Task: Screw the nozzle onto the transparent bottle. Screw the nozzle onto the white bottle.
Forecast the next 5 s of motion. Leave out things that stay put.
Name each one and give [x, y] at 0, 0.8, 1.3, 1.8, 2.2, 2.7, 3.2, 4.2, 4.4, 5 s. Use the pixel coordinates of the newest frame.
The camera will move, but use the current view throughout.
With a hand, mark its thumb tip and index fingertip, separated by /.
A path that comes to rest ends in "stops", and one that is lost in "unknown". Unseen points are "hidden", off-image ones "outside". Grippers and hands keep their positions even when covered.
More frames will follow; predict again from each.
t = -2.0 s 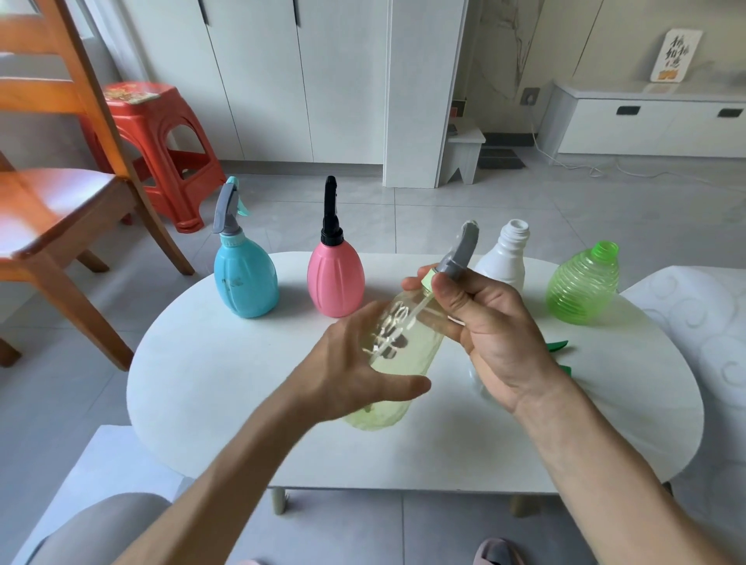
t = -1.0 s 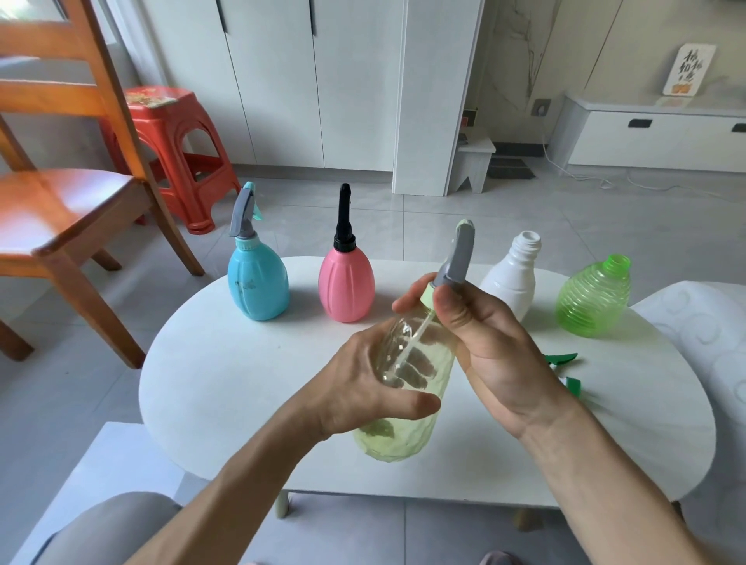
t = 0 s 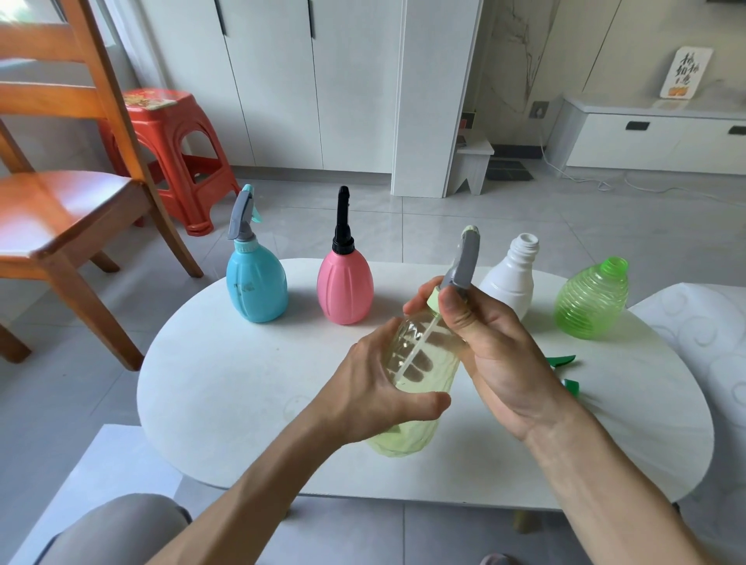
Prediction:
transparent yellowish bottle: [415, 382] [405, 345] [413, 265] [405, 271] [439, 277] [463, 258] stops
gray spray nozzle: [463, 261] [433, 239] [447, 184] [431, 209] [450, 213] stops
white bottle: [511, 280] [511, 280] [511, 280] [511, 280] [511, 280] [511, 280] [523, 275] [434, 333] [418, 321] [441, 340]
translucent spray nozzle with green collar: [488, 384] [488, 384] [488, 384] [488, 384] [488, 384] [488, 384] [488, 384] [495, 366] [593, 228] [708, 190]
left hand: [442, 399]/[436, 336] [450, 370]/[427, 308] [403, 347]/[372, 290] [364, 368]/[367, 315] [382, 377]/[387, 330] [420, 350]/[416, 307] [422, 375]/[416, 324] [445, 391]/[433, 312] [427, 380]/[422, 304] [439, 399]/[442, 317]
right hand: [442, 290]/[420, 302] [409, 314]/[409, 282] [405, 269]/[445, 242] [401, 280]/[437, 254] [417, 283]/[454, 257] [490, 295]/[517, 281] [513, 258]/[525, 259] [504, 378]/[499, 348] [583, 257]/[604, 225] [680, 212]/[676, 221]

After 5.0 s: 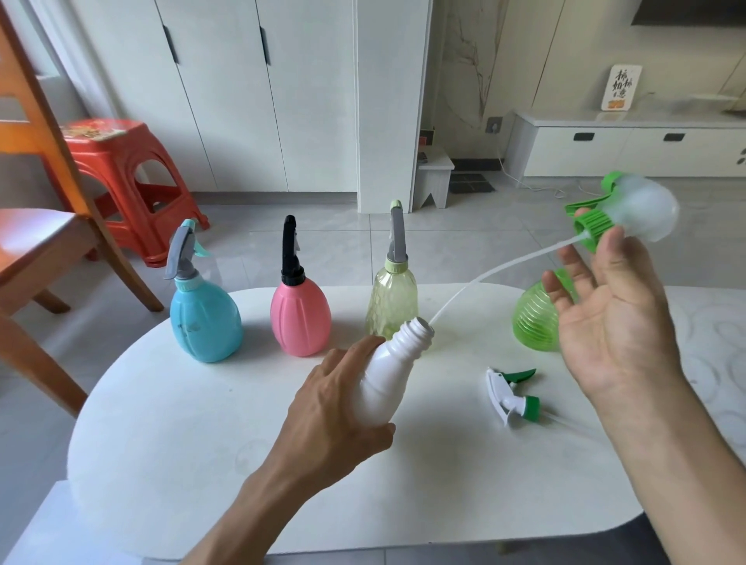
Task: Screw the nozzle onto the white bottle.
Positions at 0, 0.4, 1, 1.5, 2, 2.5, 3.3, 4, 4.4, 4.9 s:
white bottle: [386, 376] [381, 373] [368, 372] [378, 385] [379, 381] [376, 396] [379, 378] [373, 379] [365, 372] [369, 369]
translucent spray nozzle with green collar: [627, 210] [500, 248] [423, 284] [425, 292] [417, 287] [411, 288] [418, 291] [431, 301] [419, 294] [430, 303]
left hand: [394, 434]/[392, 347] [391, 432]/[387, 345] [383, 430]/[377, 342] [394, 450]/[390, 357] [398, 441]/[389, 352] [405, 447]/[388, 356] [400, 440]/[387, 352] [378, 430]/[371, 345] [368, 419]/[358, 339] [349, 419]/[353, 339]
right hand: [606, 231]/[601, 242] [493, 280]/[489, 263] [412, 316]/[403, 292] [406, 329]/[417, 307] [412, 321]/[416, 307] [402, 329]/[420, 315] [399, 320]/[407, 314] [397, 323]/[394, 331] [405, 315]/[391, 315] [404, 317]/[397, 319]

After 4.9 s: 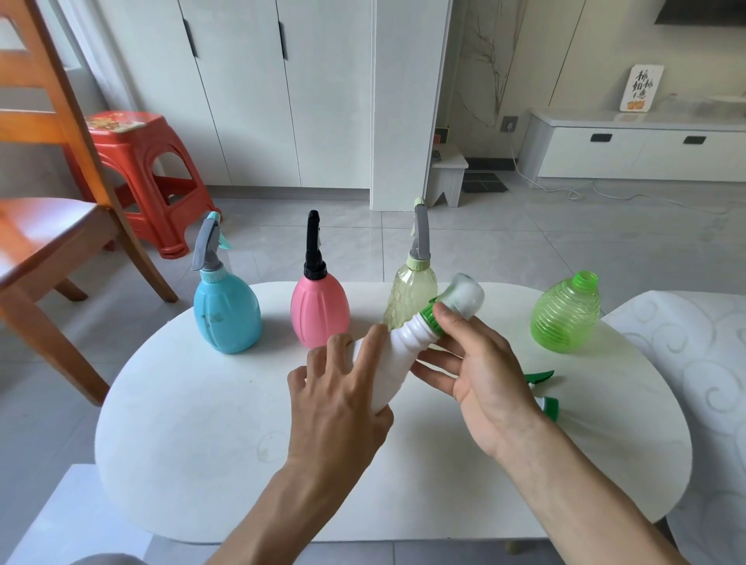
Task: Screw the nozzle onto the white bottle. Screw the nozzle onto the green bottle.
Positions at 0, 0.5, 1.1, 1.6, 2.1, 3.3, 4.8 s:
white bottle: [393, 363] [395, 361] [400, 372] [399, 394] [407, 389] [496, 308] [527, 299]
translucent spray nozzle with green collar: [456, 301] [466, 294] [459, 281] [451, 280] [457, 275] [520, 235] [541, 233]
green ribbed bottle: [565, 315] [565, 315] [565, 315] [565, 315] [565, 315] [565, 315] [513, 384]
left hand: [370, 413]/[376, 334] [400, 409]/[385, 318] [423, 430]/[403, 348] [423, 440]/[421, 373] [433, 436]/[424, 368] [401, 383]/[385, 340] [488, 462]/[447, 349]
right hand: [430, 313]/[421, 315] [443, 308]/[426, 306] [444, 309]/[418, 303] [442, 308]/[409, 302] [436, 309]/[414, 316] [486, 297]/[499, 281] [453, 390]/[485, 361]

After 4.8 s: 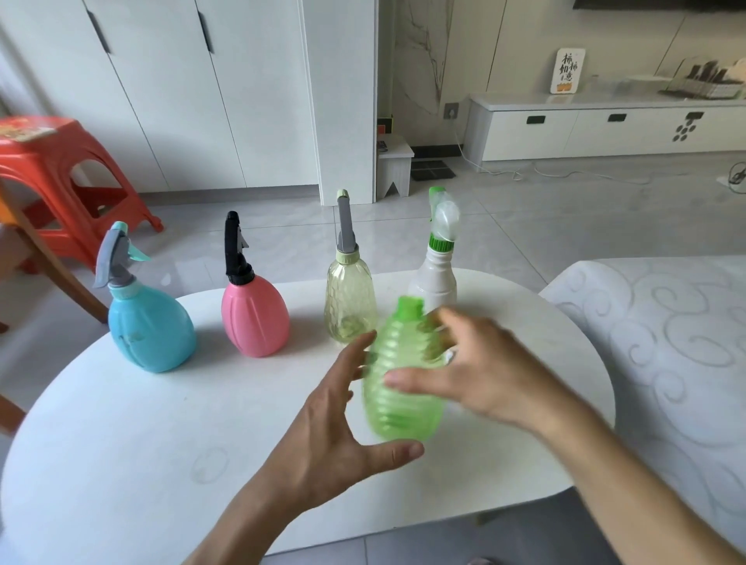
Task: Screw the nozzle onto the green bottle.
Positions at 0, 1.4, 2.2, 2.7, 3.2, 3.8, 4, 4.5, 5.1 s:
green ribbed bottle: [404, 373] [348, 372] [363, 376] [350, 369] [352, 395] [353, 402] [351, 392] [346, 367] [330, 351]
white spray nozzle with green trigger: hidden [481, 237] [503, 226] [381, 281] [373, 280] [376, 282] [375, 287] [382, 290] [382, 298]
left hand: [416, 448]/[375, 341] [369, 422]/[340, 341] [384, 427]/[354, 340] [384, 418]/[346, 329] [377, 428]/[370, 347] [354, 413]/[377, 356] [374, 416]/[366, 341] [368, 409]/[335, 323] [326, 387]/[328, 314]
right hand: [371, 383]/[410, 348] [497, 253]/[489, 247] [507, 246]/[494, 238] [391, 308]/[376, 295] [400, 311]/[374, 304] [400, 308]/[378, 303] [387, 311]/[397, 311] [382, 313]/[369, 312] [380, 316]/[365, 316]

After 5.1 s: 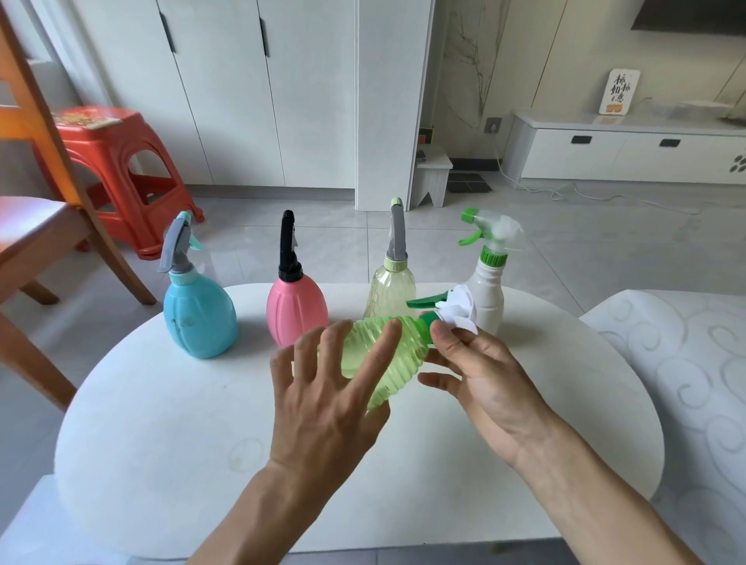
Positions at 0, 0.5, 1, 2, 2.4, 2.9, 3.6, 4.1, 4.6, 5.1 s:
green ribbed bottle: [385, 358] [390, 389] [392, 383] [403, 403] [403, 409] [407, 402] [427, 375] [595, 323] [570, 319] [559, 307]
white spray nozzle with green trigger: [451, 311] [450, 291] [462, 319] [449, 292] [449, 294] [447, 292] [461, 281] [649, 249] [595, 262] [581, 251]
left hand: [369, 393]/[381, 320] [400, 428]/[401, 336] [404, 439]/[395, 339] [409, 436]/[426, 374] [409, 437]/[423, 383] [425, 431]/[420, 369] [461, 427]/[429, 341] [491, 390]/[466, 327] [514, 330]/[453, 286] [508, 326]/[463, 286]
right hand: [434, 328]/[415, 326] [446, 342]/[420, 312] [423, 335]/[417, 338] [447, 310]/[400, 308] [444, 317]/[405, 325] [437, 317]/[407, 328] [411, 387]/[415, 336] [582, 330]/[599, 294] [545, 324]/[571, 295] [542, 310]/[578, 292]

